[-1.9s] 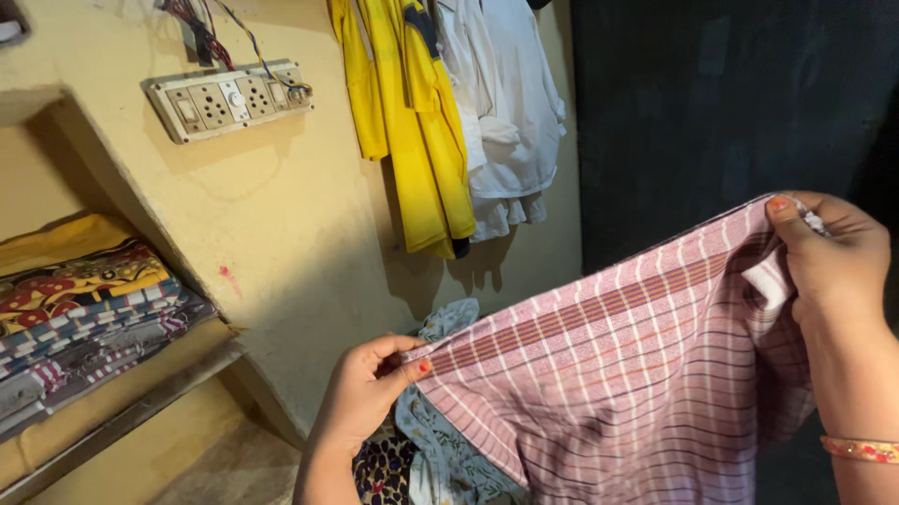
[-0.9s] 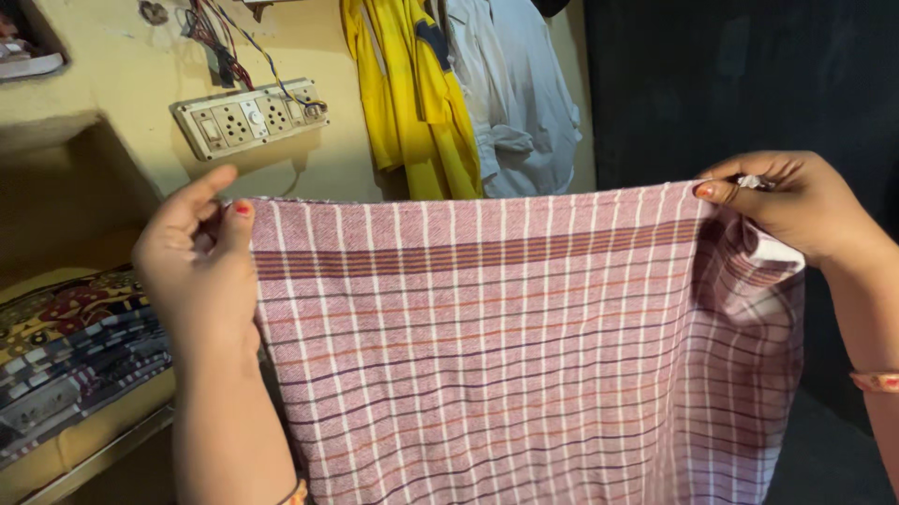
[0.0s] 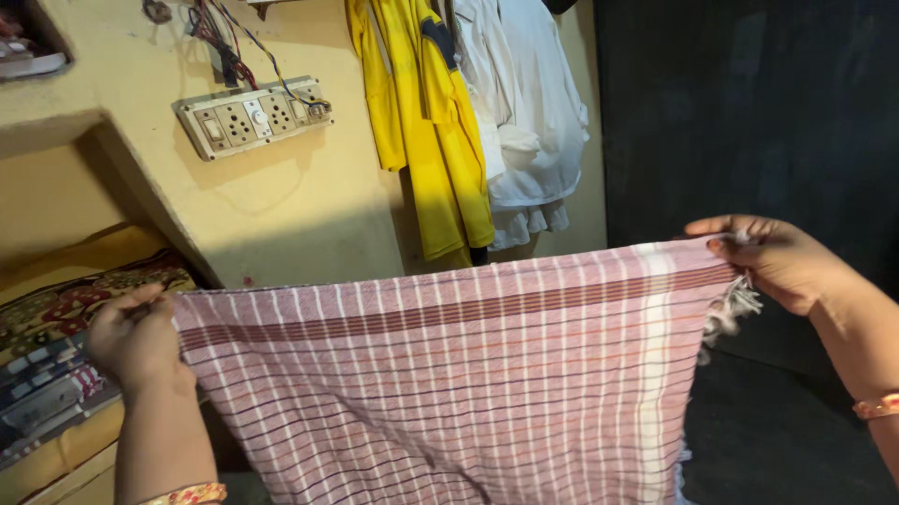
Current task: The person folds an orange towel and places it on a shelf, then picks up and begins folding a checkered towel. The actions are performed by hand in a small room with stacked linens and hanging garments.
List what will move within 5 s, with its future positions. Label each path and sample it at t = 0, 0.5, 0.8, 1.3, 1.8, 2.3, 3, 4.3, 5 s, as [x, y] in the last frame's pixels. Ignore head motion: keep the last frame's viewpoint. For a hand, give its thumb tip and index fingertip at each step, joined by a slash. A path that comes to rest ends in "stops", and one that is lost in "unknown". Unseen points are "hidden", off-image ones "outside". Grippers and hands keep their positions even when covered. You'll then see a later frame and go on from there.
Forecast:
pink checkered towel: [464, 386] [436, 389] [470, 386] [469, 393] [494, 406] [521, 450] [525, 449] [551, 331] [517, 315]
left hand: [168, 297]/[152, 290] [149, 321]/[131, 318] [194, 312]/[185, 311] [151, 363]/[134, 358] [322, 340]/[310, 336] [487, 374]/[479, 362] [488, 376]/[483, 344] [406, 302]/[383, 267] [375, 205]/[366, 153]
right hand: [717, 245]/[697, 234] [690, 250]/[682, 251] [712, 233]/[710, 235] [730, 244]/[725, 240] [604, 281]/[606, 289] [523, 370]/[535, 387] [529, 402]/[528, 389] [638, 185]/[636, 176] [632, 149]/[624, 144]

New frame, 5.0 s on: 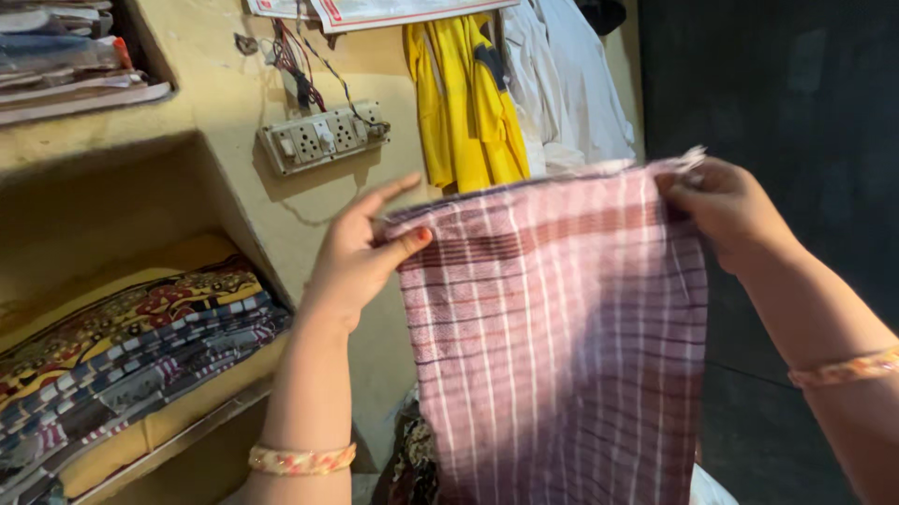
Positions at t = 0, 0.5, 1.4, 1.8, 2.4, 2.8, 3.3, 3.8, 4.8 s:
pink checkered towel: [562, 344] [542, 356] [530, 337] [512, 316] [549, 342] [561, 329] [619, 339] [637, 263] [501, 422]
left hand: [429, 238]/[419, 188] [459, 276]/[461, 267] [394, 237]/[391, 228] [381, 184]/[382, 180] [393, 228]/[396, 221] [363, 237]/[368, 238] [431, 242]/[427, 237] [435, 192]/[433, 179] [405, 351]/[403, 343]
right hand: [664, 182]/[656, 178] [652, 180]/[644, 181] [656, 210]/[650, 201] [685, 146]/[685, 144] [675, 171]/[666, 174] [745, 136]/[730, 157] [712, 149]/[705, 158] [773, 137]/[767, 126] [452, 486]/[449, 468]

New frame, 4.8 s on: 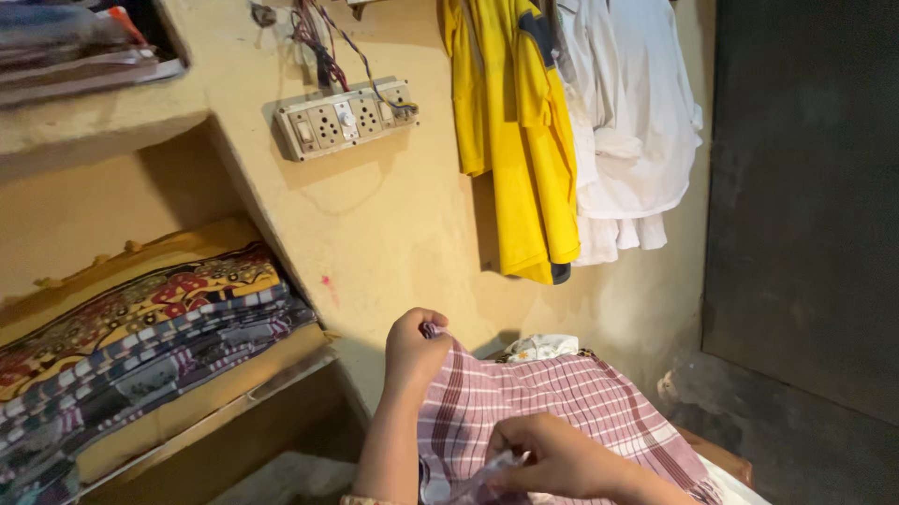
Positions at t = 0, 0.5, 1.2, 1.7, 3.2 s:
pink checkered towel: [548, 414] [520, 394] [469, 363] [409, 338] [436, 363]
left hand: [447, 335]/[446, 326] [440, 279]/[445, 264] [336, 172]/[340, 144] [241, 81]/[233, 42] [217, 198]/[207, 195]
right hand: [497, 476]/[493, 457] [541, 334]/[563, 321] [570, 379]/[570, 375] [581, 386]/[578, 393] [632, 344]/[626, 347]

